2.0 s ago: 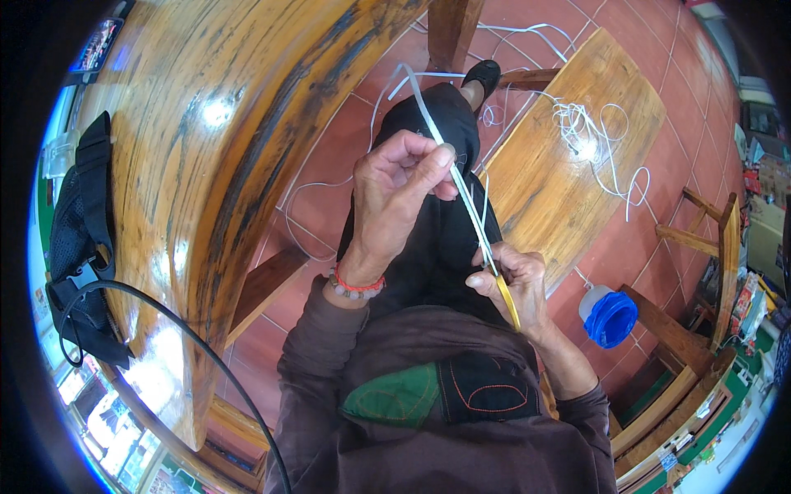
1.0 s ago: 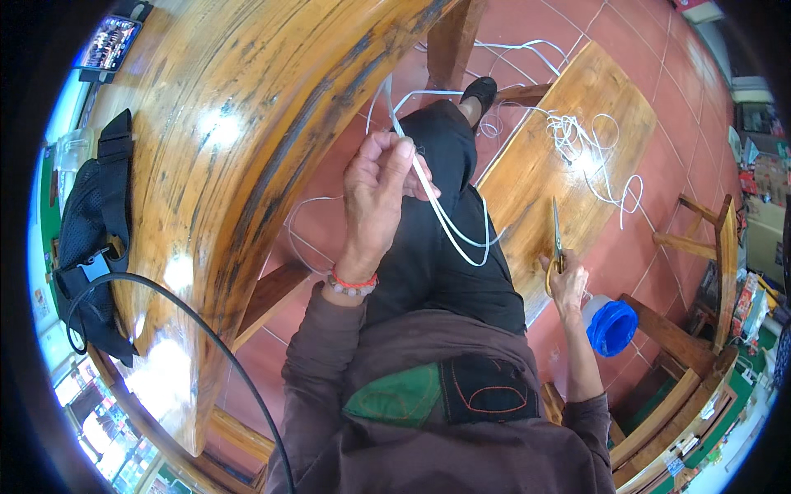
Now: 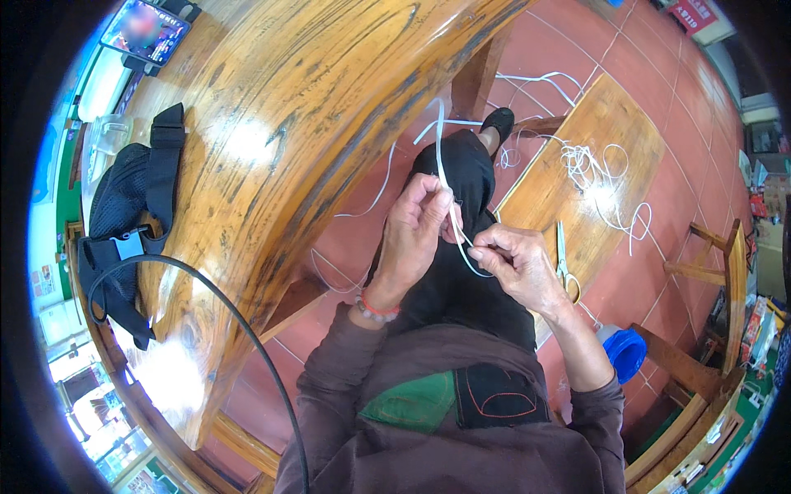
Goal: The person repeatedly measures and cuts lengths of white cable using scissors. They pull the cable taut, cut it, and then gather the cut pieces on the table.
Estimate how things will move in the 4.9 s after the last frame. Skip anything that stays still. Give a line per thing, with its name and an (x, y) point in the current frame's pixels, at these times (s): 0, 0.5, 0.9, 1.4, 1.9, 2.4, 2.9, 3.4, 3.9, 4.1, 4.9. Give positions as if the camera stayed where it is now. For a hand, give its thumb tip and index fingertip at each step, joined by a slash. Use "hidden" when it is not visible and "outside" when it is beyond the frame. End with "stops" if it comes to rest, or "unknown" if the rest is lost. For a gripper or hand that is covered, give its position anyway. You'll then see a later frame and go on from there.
long flat white cable: (449, 204) (458, 205) (471, 199) (478, 211) (474, 237) (399, 266) (401, 256) (461, 223) (458, 231) (445, 232) (383, 247)
left hand: (448, 192)/(450, 200) (461, 201)/(459, 208) (463, 203)/(469, 211) (441, 225)/(437, 241) (288, 286)/(290, 295) (286, 288)/(287, 290) (296, 286)/(293, 287) (440, 251)/(443, 226) (428, 246)/(427, 253) (388, 262)/(387, 270) (312, 278)/(312, 282)
right hand: (475, 253)/(478, 250) (482, 259)/(466, 239) (479, 213)/(479, 209) (540, 168)/(531, 192) (637, 193)/(630, 197) (602, 238)/(603, 235) (509, 184)/(507, 176) (482, 232)/(476, 225) (526, 202)/(529, 205) (573, 174)/(568, 169) (574, 219)/(569, 215)

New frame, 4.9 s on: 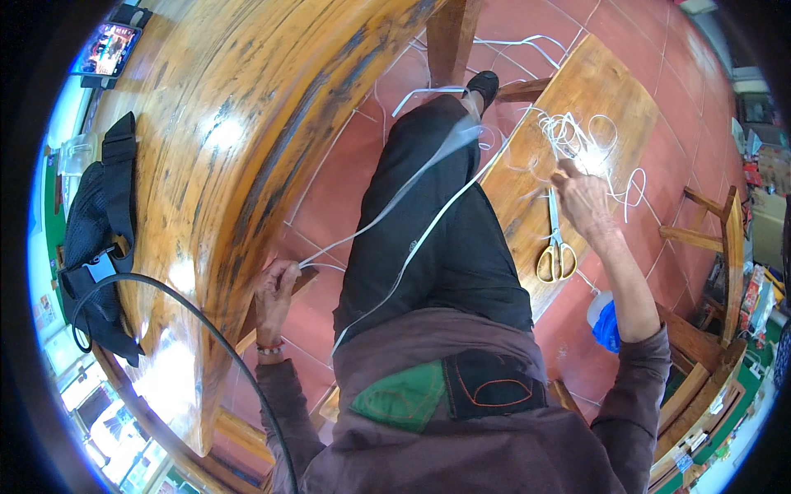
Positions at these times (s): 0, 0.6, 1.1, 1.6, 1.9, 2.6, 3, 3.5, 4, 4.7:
gold-handled scissors: (555, 238) (555, 238) (555, 238) (555, 238) (555, 238) (555, 238) (555, 238) (555, 239) (556, 240) (577, 176)
long flat white cable: (365, 228) (384, 231) (438, 167) (426, 179) (396, 168) (393, 180) (393, 180) (427, 191) (430, 183) (451, 180)
left hand: (294, 268)/(294, 272) (312, 264)/(313, 267) (416, 198)/(407, 182) (426, 194)/(420, 181) (372, 195)/(384, 206) (374, 210)/(384, 220) (390, 199)/(401, 205) (428, 205)/(433, 200) (430, 197)/(437, 191) (448, 198)/(450, 191)
right hand: (567, 186)/(561, 182) (483, 137)/(486, 115) (451, 143)/(453, 135) (455, 146)/(456, 148) (432, 144)/(436, 152) (423, 151)/(424, 149) (554, 155)/(557, 139) (549, 260)/(557, 253) (555, 258)/(564, 250) (529, 198)/(542, 162)

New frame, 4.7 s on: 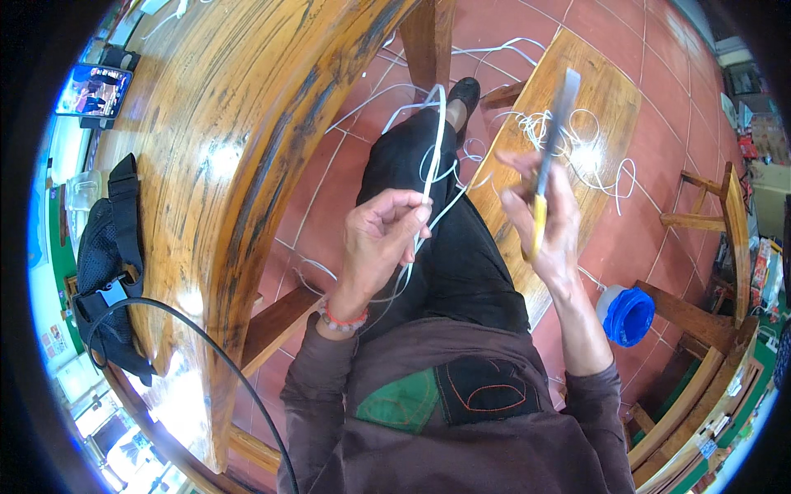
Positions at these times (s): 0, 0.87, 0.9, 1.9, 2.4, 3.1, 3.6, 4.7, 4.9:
gold-handled scissors: (546, 173) (670, 228) (670, 229) (494, 282) (476, 289) (529, 157) (480, 224) (500, 178) (494, 172)
long flat white cable: (428, 193) (403, 187) (400, 186) (420, 195) (420, 209) (464, 204) (431, 212) (456, 221) (451, 219)
left hand: (426, 209)/(428, 203) (408, 200)/(406, 200) (405, 199)/(403, 199) (418, 201)/(419, 198) (422, 219)/(419, 212) (444, 261)/(447, 253) (423, 191)/(446, 188) (459, 246)/(459, 247) (456, 242)/(456, 242)
right hand: (505, 201)/(514, 164) (643, 234)/(651, 228) (643, 236)/(650, 230) (472, 316)/(489, 277) (451, 315)/(465, 281) (485, 182)/(495, 159) (450, 257)/(453, 222) (456, 205)/(469, 177) (455, 197)/(464, 174)

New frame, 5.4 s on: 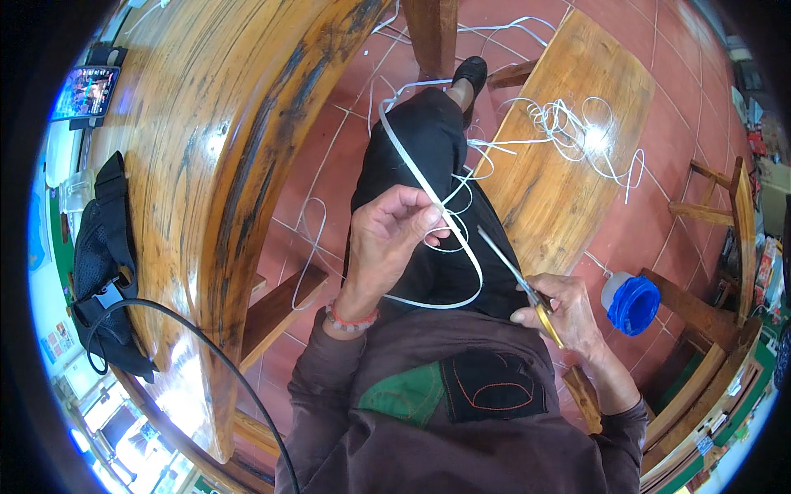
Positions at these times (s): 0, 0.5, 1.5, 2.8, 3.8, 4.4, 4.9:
gold-handled scissors: (529, 291) (525, 295) (512, 303) (546, 241) stops
long flat white cable: (441, 210) (449, 214) (443, 209) (442, 214) (442, 221) (447, 245) (414, 234)
left hand: (435, 210)/(437, 207) (445, 217)/(447, 213) (441, 212)/(441, 206) (434, 209)/(435, 205) (436, 235)/(437, 222) (444, 255)/(454, 236) (372, 287)/(380, 280)
right hand: (513, 319)/(525, 289) (508, 325)/(518, 293) (487, 327)/(503, 307) (548, 263)/(557, 246) (444, 243)/(445, 239) (470, 196)/(480, 212) (516, 143)/(521, 155)

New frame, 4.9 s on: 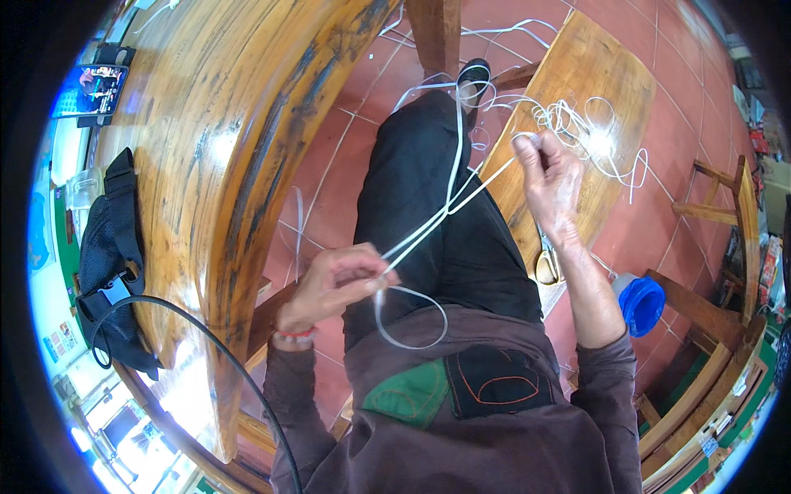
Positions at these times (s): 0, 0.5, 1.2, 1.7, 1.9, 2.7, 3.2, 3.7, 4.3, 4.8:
long flat white cable: (420, 232) (417, 245) (436, 227) (479, 180) (470, 182) (458, 229) (465, 232) (450, 226) (455, 182) (457, 189)
left hand: (379, 284)/(387, 278) (267, 312)/(271, 306) (450, 280)/(458, 257) (463, 196)/(463, 198) (451, 212)/(456, 207) (361, 270)/(361, 272) (295, 309)/(296, 311) (297, 294)/(290, 280) (438, 210)/(444, 202) (432, 212)/(432, 205)
right hand: (520, 142)/(525, 154) (639, 141)/(638, 149) (589, 184)/(588, 197) (598, 227)/(604, 222) (592, 210)/(598, 194) (552, 203)/(563, 211) (625, 167)/(630, 177) (606, 192)/(610, 197) (565, 199)/(563, 188) (476, 193)/(475, 195)

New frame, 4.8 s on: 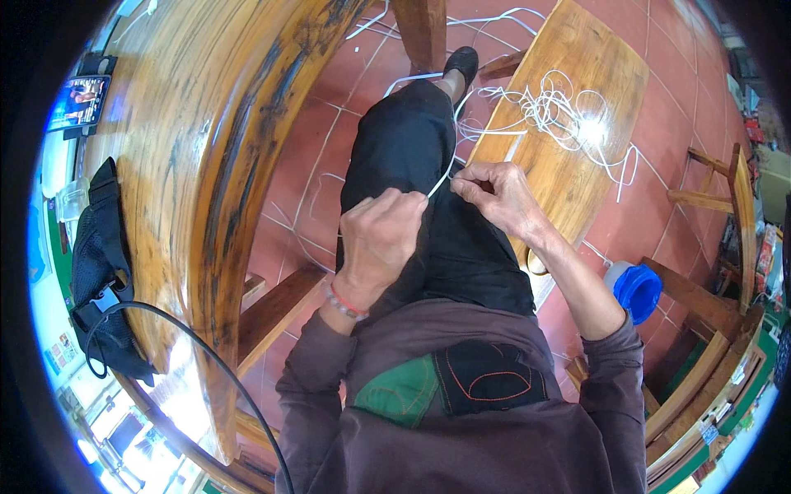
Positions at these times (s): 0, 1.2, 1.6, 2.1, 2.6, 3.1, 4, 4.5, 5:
long flat white cable: (442, 180) (468, 251) (479, 226) (475, 207) (476, 208) (429, 236) (436, 228) (437, 210) (446, 209)
left hand: (416, 206)/(416, 198) (270, 318)/(267, 320) (401, 248)/(404, 222) (466, 216)/(459, 215) (462, 219)/(459, 217) (422, 244)/(428, 236) (432, 236)/(438, 240) (390, 249)/(402, 257) (281, 300)/(287, 299)
right hand: (462, 185)/(461, 186) (668, 172)/(670, 175) (637, 177)/(639, 182) (600, 179)/(598, 160) (485, 217)/(485, 212) (455, 259)/(453, 241) (456, 248)/(456, 243) (505, 192)/(507, 194) (640, 127)/(642, 131)

